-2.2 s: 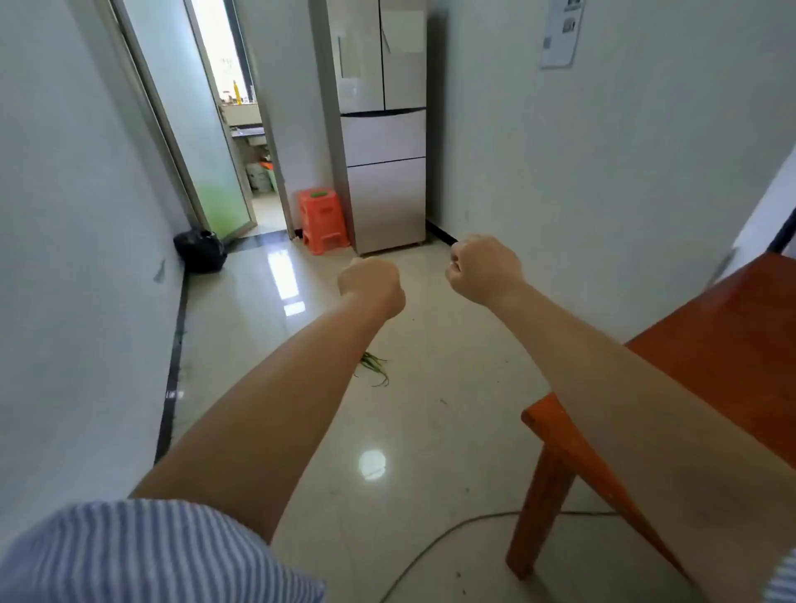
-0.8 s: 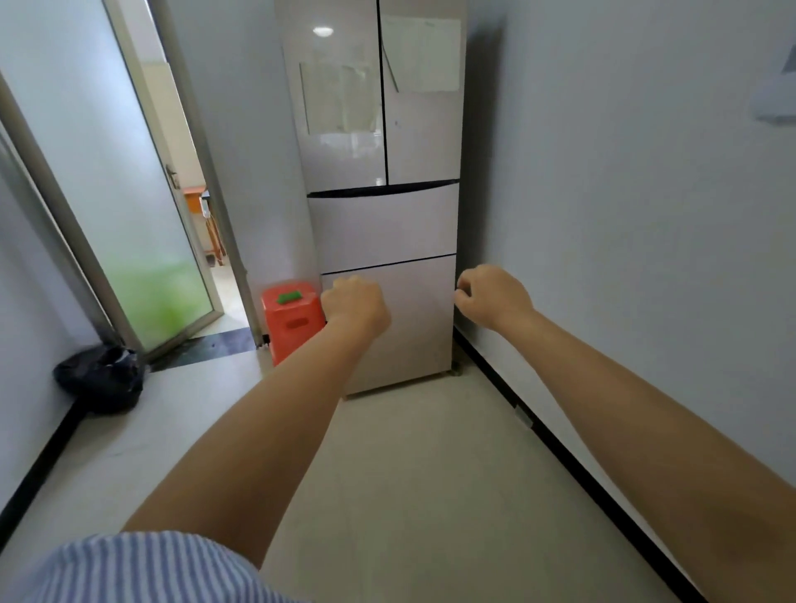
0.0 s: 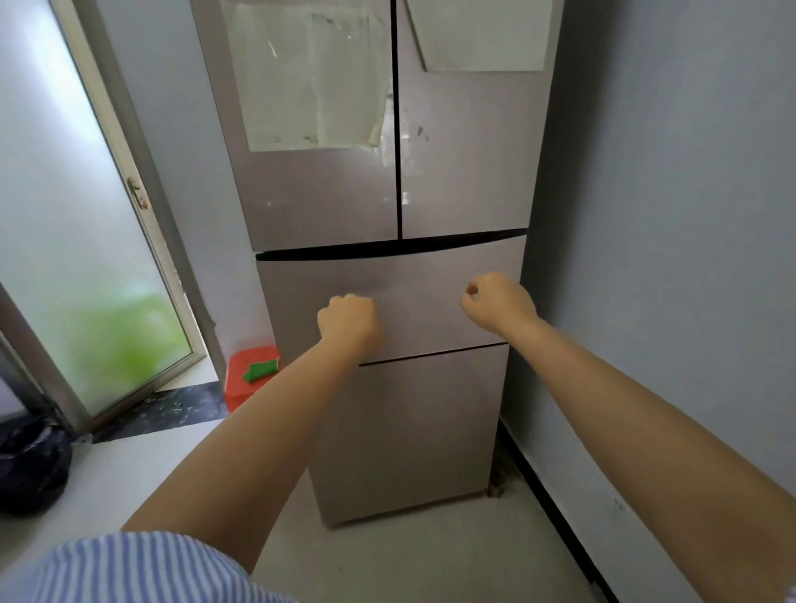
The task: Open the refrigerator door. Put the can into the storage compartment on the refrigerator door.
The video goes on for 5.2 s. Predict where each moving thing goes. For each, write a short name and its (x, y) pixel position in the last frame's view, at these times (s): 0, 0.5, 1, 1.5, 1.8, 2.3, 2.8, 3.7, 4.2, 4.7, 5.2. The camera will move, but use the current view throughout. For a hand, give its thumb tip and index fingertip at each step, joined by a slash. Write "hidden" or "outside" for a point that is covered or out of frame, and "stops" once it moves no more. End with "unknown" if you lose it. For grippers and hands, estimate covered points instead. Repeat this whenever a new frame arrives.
left upper refrigerator door: (311, 124) (311, 124) (313, 146) (298, 137) (279, 119) (232, 97) (232, 97) (232, 97) (232, 97) hidden hidden
right upper refrigerator door: (473, 118) (473, 118) (467, 143) (490, 133) (513, 132) (594, 117) (624, 89) (644, 93) hidden hidden hidden
left hand: (365, 319)/(361, 317) (372, 245)/(367, 252) (372, 227)/(370, 238) (356, 243)/(360, 253) (341, 279)/(343, 283) (487, 274)/(467, 263) (538, 219)/(525, 204) (505, 239)/(497, 226) (139, 411)/(121, 403) outside unknown
right hand: (468, 292)/(472, 302) (422, 227)/(424, 237) (422, 219)/(421, 232) (452, 231)/(444, 241) (493, 234)/(482, 243) (572, 240)/(582, 220) (618, 207)/(602, 194) (611, 206)/(598, 203) (273, 323)/(266, 326) outside unknown

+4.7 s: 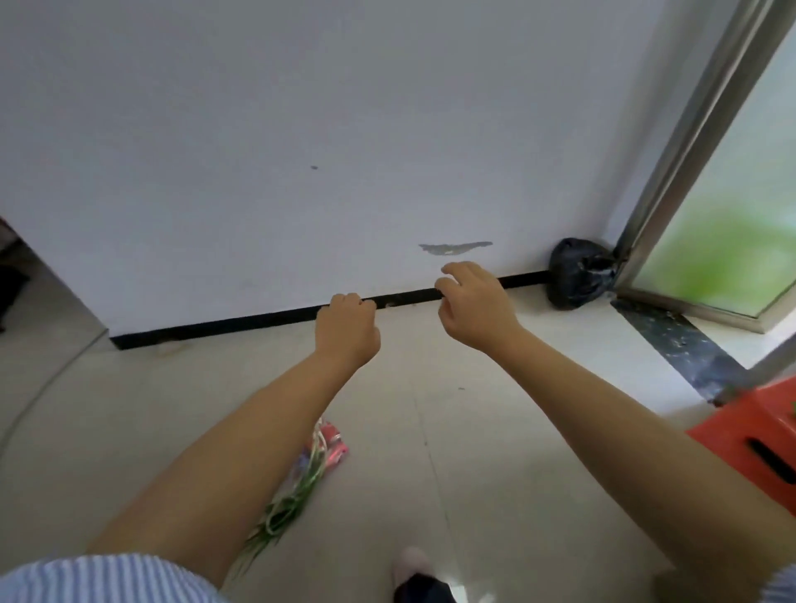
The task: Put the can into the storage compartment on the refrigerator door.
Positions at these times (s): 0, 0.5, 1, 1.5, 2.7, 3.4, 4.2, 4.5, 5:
left hand: (366, 316)/(366, 304) (262, 326)/(263, 324) (221, 396)/(226, 394) (229, 419)/(233, 417) (262, 440)/(273, 443) (280, 439)/(287, 429) (277, 442)/(285, 446) (278, 429)/(290, 423) (279, 422)/(292, 414)
right hand: (451, 304)/(449, 308) (329, 298)/(328, 293) (298, 393)/(302, 391) (289, 420)/(292, 421) (273, 474)/(291, 458) (308, 445)/(308, 450) (315, 447)/(313, 447) (292, 448)/(293, 442) (296, 443)/(298, 439)

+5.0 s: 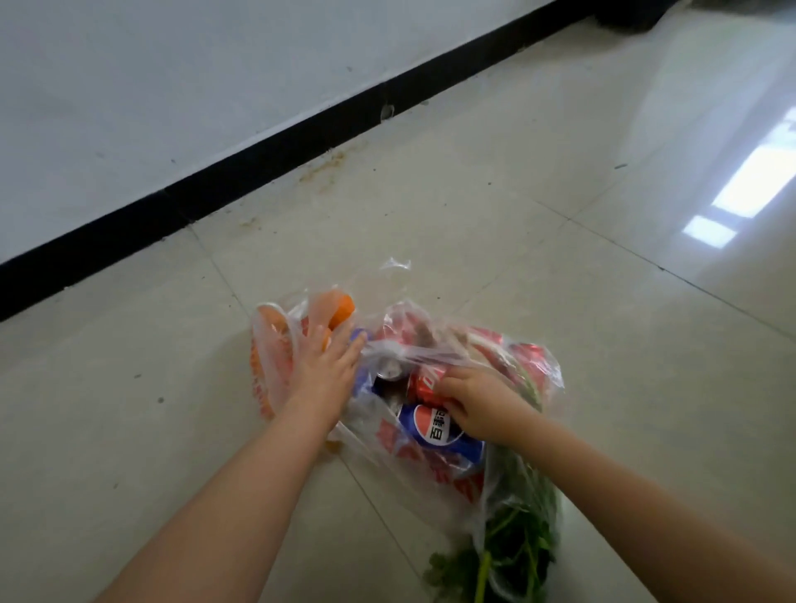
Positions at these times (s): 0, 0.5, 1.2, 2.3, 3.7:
blue Pepsi can: (442, 433) (444, 461) (466, 348) (481, 334) (493, 432)
red cola can: (398, 342) (398, 342) (396, 349) (395, 352) (376, 516)
clear plastic grocery bag with red print: (442, 398) (443, 415) stops
left hand: (350, 372)/(366, 338) (334, 408)/(325, 412) (395, 349)/(375, 323) (419, 367)/(371, 330) (424, 525)/(404, 471)
right hand: (442, 396)/(427, 386) (412, 479)/(400, 425) (464, 369)/(478, 302) (478, 341)/(504, 291) (490, 455)/(487, 377)

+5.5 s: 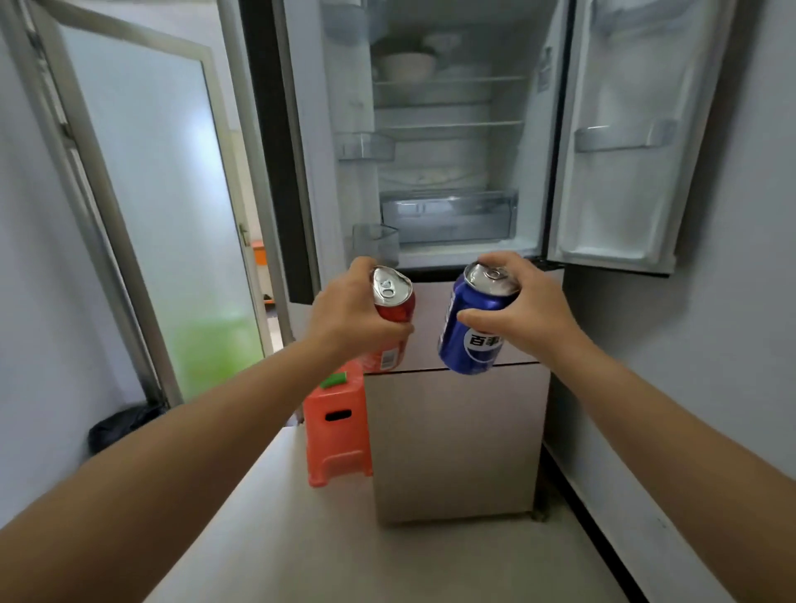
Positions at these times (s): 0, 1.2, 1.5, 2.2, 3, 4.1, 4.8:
blue Pepsi can: (479, 320) (379, 224) (378, 238) (381, 234) hidden hidden hidden
red cola can: (386, 320) (358, 242) (355, 249) (364, 237) hidden hidden hidden
left hand: (413, 326)/(386, 274) (371, 220)/(354, 221) (363, 224)/(339, 225) (358, 222)/(344, 225) outside unknown
right hand: (458, 316)/(468, 260) (365, 212)/(364, 202) (357, 217)/(363, 227) (370, 214)/(361, 214) (19, 482)/outside outside outside

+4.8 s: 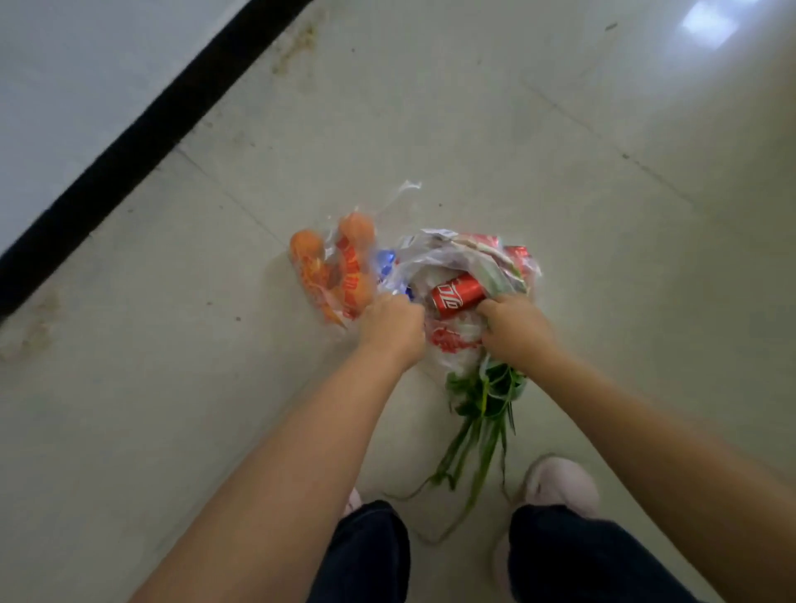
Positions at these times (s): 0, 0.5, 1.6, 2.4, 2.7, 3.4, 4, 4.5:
blue Pepsi can: (391, 274) (404, 285) (402, 277) (417, 301) (412, 304) (406, 312) (628, 65) hidden
red cola can: (456, 293) (447, 303) (453, 273) (454, 283) (454, 286) (446, 287) outside hidden
left hand: (414, 317)/(409, 312) (407, 291)/(399, 278) (417, 262)/(377, 256) (423, 318)/(408, 285) (417, 323)/(411, 286) (411, 334)/(407, 293) (728, 126)/outside unknown
right hand: (482, 321)/(478, 316) (447, 316)/(426, 282) (439, 288)/(445, 247) (450, 299)/(450, 255) (456, 304)/(451, 259) (446, 307)/(448, 261) outside unknown

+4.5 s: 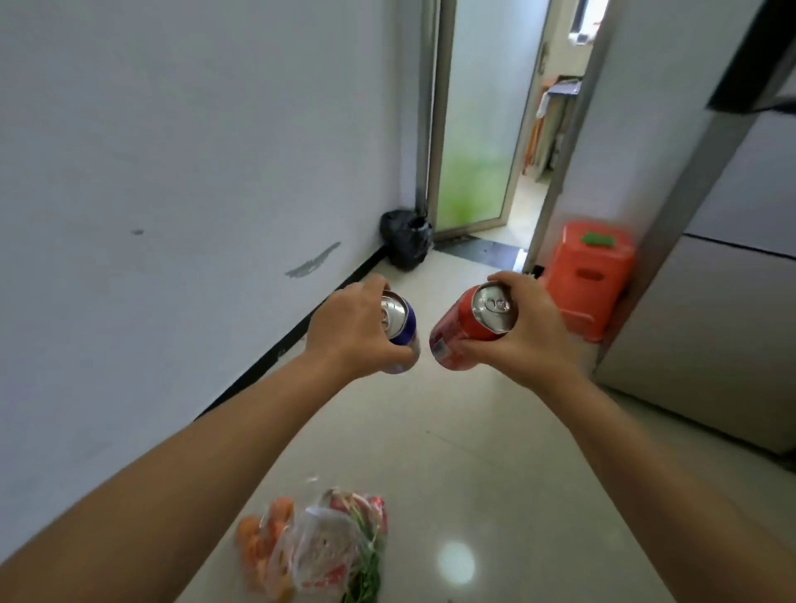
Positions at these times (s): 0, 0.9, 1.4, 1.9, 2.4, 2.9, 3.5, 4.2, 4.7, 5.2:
blue Pepsi can: (396, 332) outside outside outside outside outside outside hidden hidden hidden
red cola can: (473, 326) hidden hidden hidden outside outside outside hidden hidden hidden
left hand: (413, 343)/(391, 285) outside outside outside outside outside outside outside (781, 360)/(725, 361) outside

